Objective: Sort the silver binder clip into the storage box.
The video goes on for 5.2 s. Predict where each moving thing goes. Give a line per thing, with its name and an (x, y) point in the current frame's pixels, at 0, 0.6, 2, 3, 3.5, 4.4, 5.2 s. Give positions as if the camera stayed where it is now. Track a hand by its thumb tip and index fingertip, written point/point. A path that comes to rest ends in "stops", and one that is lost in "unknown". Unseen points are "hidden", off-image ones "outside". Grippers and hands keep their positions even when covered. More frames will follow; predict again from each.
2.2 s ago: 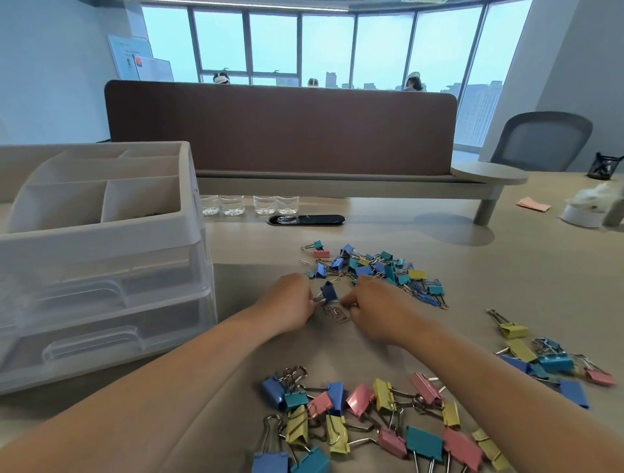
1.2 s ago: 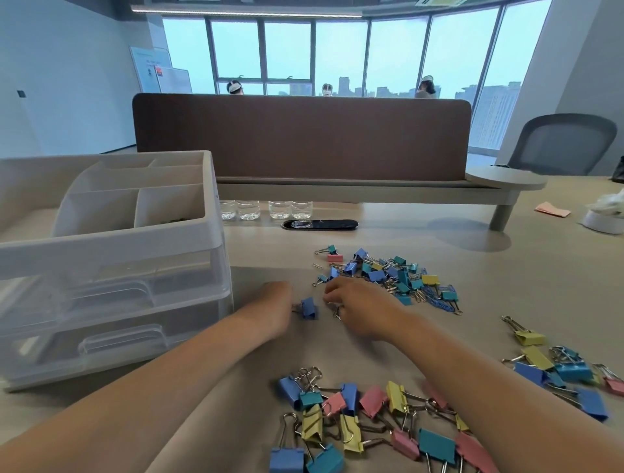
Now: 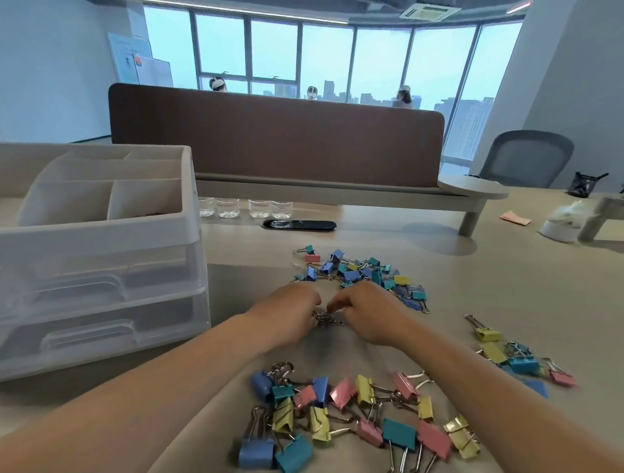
left hand: (313, 312)/(316, 303) (315, 318)/(322, 312) (307, 316)/(318, 320) (309, 320)/(309, 324) (314, 320)/(317, 322) (312, 314)/(317, 316) (303, 328)/(301, 336)
right hand: (348, 308)/(324, 306) (338, 320)/(326, 315) (339, 318)/(338, 326) (345, 322)/(347, 332) (335, 321)/(333, 326) (330, 325)/(331, 325) (335, 331)/(330, 334)

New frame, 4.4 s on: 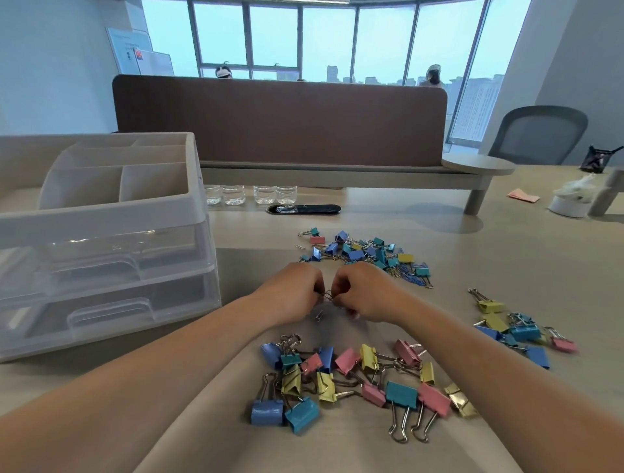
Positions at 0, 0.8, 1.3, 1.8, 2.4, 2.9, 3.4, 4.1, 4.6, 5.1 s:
bunch of silver paper clips: (328, 296) (329, 305) (327, 296) (295, 231) (156, 160) (159, 195) hidden hidden hidden hidden
left hand: (317, 290)/(322, 292) (309, 303)/(308, 311) (320, 295)/(317, 298) (283, 233)/(275, 243) (145, 163)/(141, 178) (131, 164)/(149, 179) (241, 185)/(245, 200) (346, 266)/(352, 268) (341, 266)/(362, 256) (352, 266)/(357, 261)
right hand: (334, 299)/(335, 299) (339, 305)/(336, 308) (333, 300)/(333, 302) (304, 233)/(303, 241) (174, 164)/(178, 174) (171, 167)/(169, 170) (269, 204)/(270, 211) (394, 267)/(389, 272) (367, 266)/(382, 270) (380, 263)/(391, 274)

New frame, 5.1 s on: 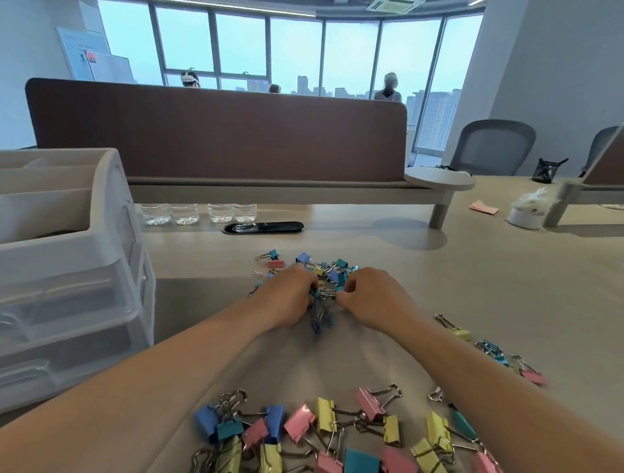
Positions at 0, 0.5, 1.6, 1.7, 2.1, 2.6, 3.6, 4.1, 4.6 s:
small teal binder clip: (314, 292) (312, 299) (309, 379) stops
teal binder clip: (338, 294) (348, 307) (338, 384) stops
blue binder clip: hidden hidden hidden hidden (304, 286) (303, 287) (307, 283) (303, 286) (322, 305)
teal binder clip: hidden hidden hidden hidden (340, 292) (344, 299) (345, 298) (341, 298) (368, 314)
left hand: (310, 295)/(317, 289) (314, 302)/(313, 297) (300, 305)/(303, 301) (297, 291)/(303, 281) (295, 282)/(307, 271) (301, 291)/(301, 283) (310, 287)/(313, 278) (309, 291)/(311, 282) (336, 309)/(331, 302)
right hand: (340, 293)/(352, 304) (347, 296)/(353, 313) (345, 316)/(337, 315) (349, 300)/(340, 292) (347, 285)/(335, 272) (345, 284)/(339, 283) (350, 299)/(351, 297) (344, 299)/(339, 292) (364, 321)/(378, 318)

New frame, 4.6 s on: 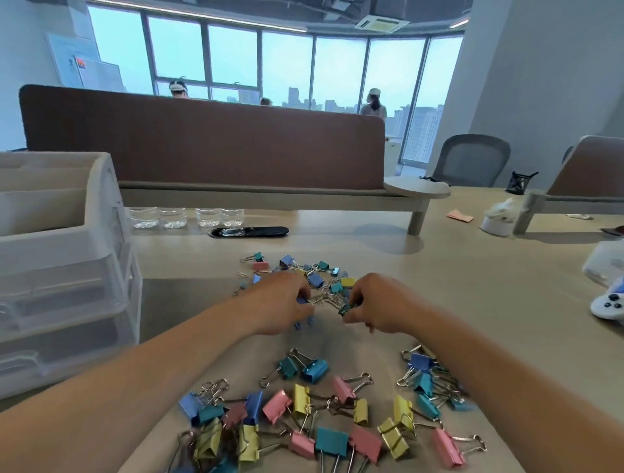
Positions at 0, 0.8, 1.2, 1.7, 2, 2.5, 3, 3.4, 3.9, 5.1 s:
blue binder clip: (302, 301) (307, 333) (309, 350) stops
teal binder clip: (345, 309) (359, 359) stops
dark teal binder clip: hidden hidden (336, 287) (339, 287) (339, 282) (338, 290) (339, 313) (324, 291) (329, 319) (327, 326)
teal binder clip: hidden (365, 295) (365, 295) (361, 295) (366, 287) (366, 297) (360, 327) (358, 325) (356, 330) (359, 346)
left hand: (315, 304)/(311, 299) (336, 331)/(325, 343) (329, 283)/(337, 276) (335, 286)/(329, 284) (332, 279)/(332, 278) (333, 284)/(334, 281) (333, 304)/(337, 306) (316, 283)/(322, 283) (329, 309)/(330, 309) (336, 284)/(332, 290)
right hand: (341, 316)/(354, 313) (365, 330)/(354, 331) (382, 292)/(365, 283) (366, 294)/(364, 293) (364, 290)/(365, 285) (361, 292)/(360, 292) (358, 321)/(353, 323) (353, 318)/(351, 320) (354, 321)/(346, 324) (357, 285)/(354, 280)

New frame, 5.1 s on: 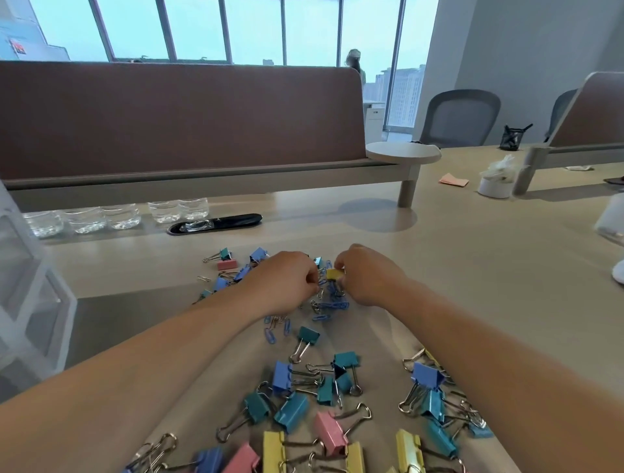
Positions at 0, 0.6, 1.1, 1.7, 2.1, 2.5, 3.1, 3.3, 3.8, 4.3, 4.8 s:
dark teal binder clip: (308, 335) (308, 335) (318, 358) (329, 365) (334, 369) stops
yellow binder clip: (333, 274) (346, 266) (362, 335) (369, 355) stops
bunch of blue paper clips: (330, 303) (330, 303) (330, 303) (330, 303) (330, 303) (321, 301) (325, 301) (328, 303) (341, 304) (343, 303) (346, 306)
left hand: (316, 281)/(313, 288) (315, 304)/(313, 310) (326, 335)/(330, 340) (332, 341)/(343, 348) (290, 298)/(302, 292) (308, 293)/(319, 289) (300, 294)/(305, 295) (302, 288)/(309, 288) (320, 291)/(327, 284) (322, 308)/(326, 308) (324, 308)/(339, 297)
right hand: (343, 276)/(340, 270) (345, 264)/(351, 262) (362, 327)/(361, 326) (359, 336)/(362, 340) (341, 312)/(337, 298) (326, 298)/(326, 293) (332, 292)/(327, 286) (335, 288)/(320, 289) (367, 276)/(347, 276) (373, 287)/(350, 285) (369, 297)/(340, 293)

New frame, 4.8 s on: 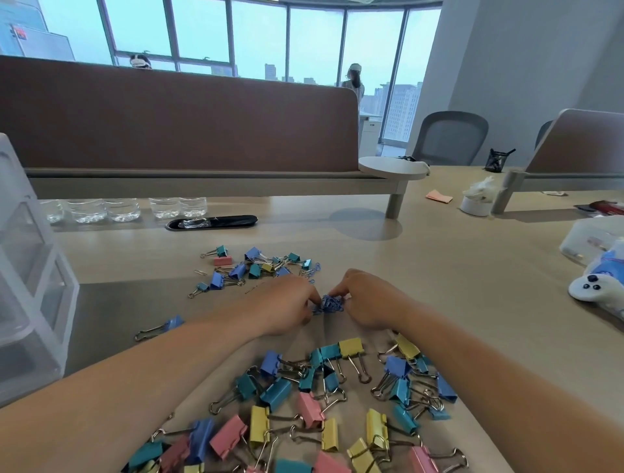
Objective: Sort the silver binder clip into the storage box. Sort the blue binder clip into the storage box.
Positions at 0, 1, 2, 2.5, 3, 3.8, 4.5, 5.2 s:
bunch of blue paper clips: (331, 304) (329, 306) (326, 307) (328, 304) (325, 300) (261, 275) outside outside
left hand: (311, 305)/(325, 296) (320, 305)/(328, 291) (317, 298)/(321, 301) (314, 301)/(319, 304) (313, 297)/(314, 302) (252, 269)/(248, 276) outside outside
right hand: (352, 297)/(326, 293) (332, 309)/(333, 299) (340, 301)/(337, 306) (338, 303)/(336, 303) (332, 299)/(334, 299) (275, 276)/(278, 274) outside outside

